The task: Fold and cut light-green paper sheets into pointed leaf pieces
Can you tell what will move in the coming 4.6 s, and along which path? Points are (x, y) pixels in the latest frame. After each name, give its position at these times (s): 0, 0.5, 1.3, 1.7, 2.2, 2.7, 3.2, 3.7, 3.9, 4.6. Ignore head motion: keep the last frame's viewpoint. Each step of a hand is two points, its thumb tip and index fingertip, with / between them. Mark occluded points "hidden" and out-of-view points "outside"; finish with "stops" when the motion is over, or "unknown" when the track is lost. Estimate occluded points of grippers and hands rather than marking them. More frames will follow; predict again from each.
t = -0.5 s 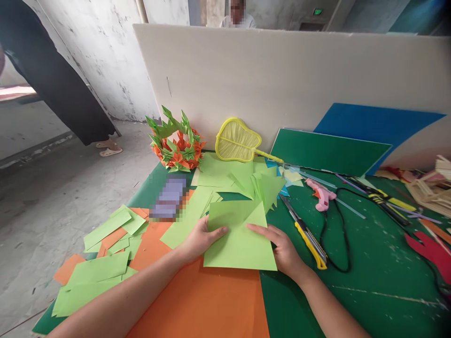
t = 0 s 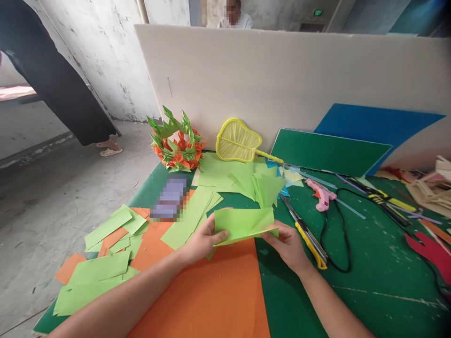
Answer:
light-green square paper sheet: (243, 227) (245, 223) (247, 222) (247, 220) (247, 222) (247, 226) (245, 236) (246, 241) stops
right hand: (262, 233)/(259, 236) (261, 232)/(257, 237) (264, 230)/(261, 229) (261, 233)/(256, 230) (261, 229)/(256, 222) (258, 232)/(255, 228) (261, 229)/(258, 226) (263, 224)/(265, 210) (263, 224)/(264, 211) (264, 224)/(262, 213)

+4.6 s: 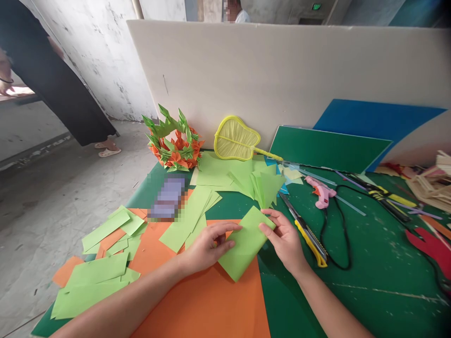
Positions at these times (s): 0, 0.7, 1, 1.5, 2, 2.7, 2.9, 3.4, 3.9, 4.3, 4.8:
light-green square paper sheet: (245, 242) (247, 254) (247, 254) (246, 254) (245, 251) (234, 237) stops
left hand: (233, 241)/(241, 231) (236, 249)/(246, 239) (237, 249)/(246, 240) (237, 249)/(245, 242) (236, 246)/(246, 243) (230, 234)/(232, 231) (230, 235)/(232, 232) (228, 237)/(230, 234) (229, 237)/(231, 235) (231, 238)/(231, 235) (230, 236)/(230, 239)
right hand: (262, 223)/(261, 211) (264, 222)/(263, 229) (264, 221)/(262, 227) (263, 223)/(261, 228) (265, 222)/(261, 217) (241, 250)/(229, 234) (241, 250)/(229, 236) (241, 249)/(229, 239) stops

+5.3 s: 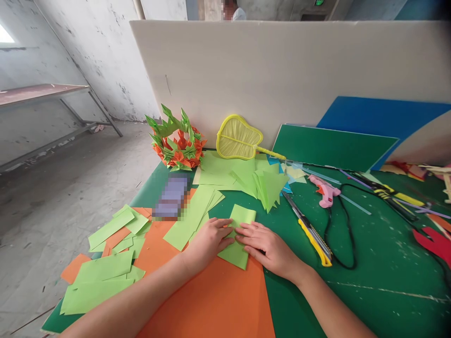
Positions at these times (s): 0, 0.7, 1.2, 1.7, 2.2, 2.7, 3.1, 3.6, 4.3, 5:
light-green square paper sheet: (237, 238) (238, 236) (238, 236) (238, 236) (239, 236) (240, 235) (247, 230) (244, 234) (245, 238) (239, 227)
left hand: (233, 238)/(234, 236) (235, 242)/(236, 234) (235, 246)/(235, 233) (236, 247)/(236, 231) (235, 247)/(235, 231) (234, 238)/(237, 225) (243, 232)/(238, 214) (249, 235)/(245, 218) (244, 237)/(238, 210) (242, 230)/(241, 205)
right hand: (245, 247)/(232, 238) (259, 234)/(248, 232) (251, 264)/(255, 278) (260, 225)/(257, 231) (264, 217)/(258, 214) (263, 221)/(261, 202) (262, 221)/(268, 199) (253, 228)/(265, 200) (278, 214)/(286, 198) (253, 239)/(241, 234)

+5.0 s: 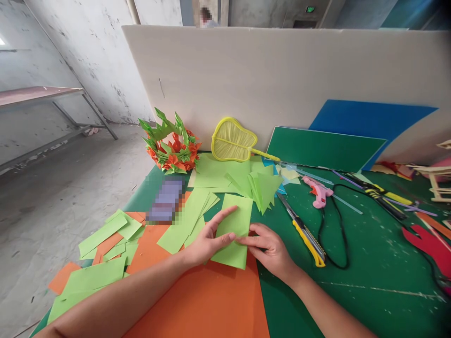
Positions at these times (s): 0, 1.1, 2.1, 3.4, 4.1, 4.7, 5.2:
light-green square paper sheet: (233, 231) hidden (236, 245) (245, 246) (244, 247) (241, 242) (239, 240)
right hand: (247, 243)/(235, 238) (246, 285)/(238, 291) (248, 245)/(242, 244) (251, 232)/(254, 238) (249, 234)/(252, 239) (253, 233)/(250, 236) (255, 227)/(247, 229)

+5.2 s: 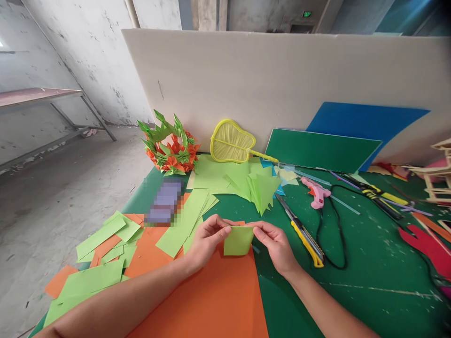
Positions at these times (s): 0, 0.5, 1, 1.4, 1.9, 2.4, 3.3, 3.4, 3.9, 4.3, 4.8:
light-green square paper sheet: (238, 240) (239, 241) (241, 257) (240, 252) (237, 267) (227, 239) (243, 231) (243, 231) (244, 246) (244, 242) (242, 245)
left hand: (232, 227)/(227, 234) (233, 229)/(227, 235) (241, 242)/(234, 244) (238, 236)/(231, 240) (242, 242)/(233, 247) (224, 214)/(218, 220) (232, 228)/(226, 217) (232, 228)/(227, 219) (236, 244)/(238, 221) (221, 233)/(231, 227) (221, 219)/(226, 232)
right hand: (254, 227)/(246, 230) (254, 226)/(253, 234) (248, 233)/(251, 243) (247, 234)/(248, 242) (240, 244)/(249, 253) (253, 236)/(247, 224) (259, 225)/(258, 231) (260, 224)/(261, 233) (256, 233)/(264, 245) (256, 227)/(263, 238) (257, 226)/(263, 234)

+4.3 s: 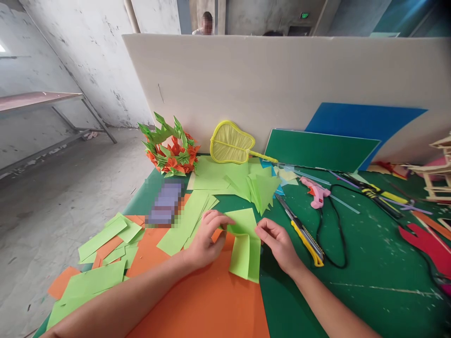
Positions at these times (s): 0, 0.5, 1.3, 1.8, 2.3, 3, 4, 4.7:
light-green square paper sheet: (245, 242) (242, 245) (238, 249) stops
left hand: (221, 233)/(231, 227) (221, 219)/(227, 232) (239, 276)/(249, 250) (241, 262)/(245, 248) (237, 257)/(243, 242) (237, 256)/(236, 226) (239, 258)/(240, 227) (238, 257)/(240, 229)
right hand: (256, 227)/(263, 238) (257, 227)/(264, 234) (256, 226)/(255, 222) (255, 228)/(251, 230) (259, 225)/(255, 225) (251, 232)/(245, 235) (245, 241)/(237, 243) (245, 243)/(235, 245)

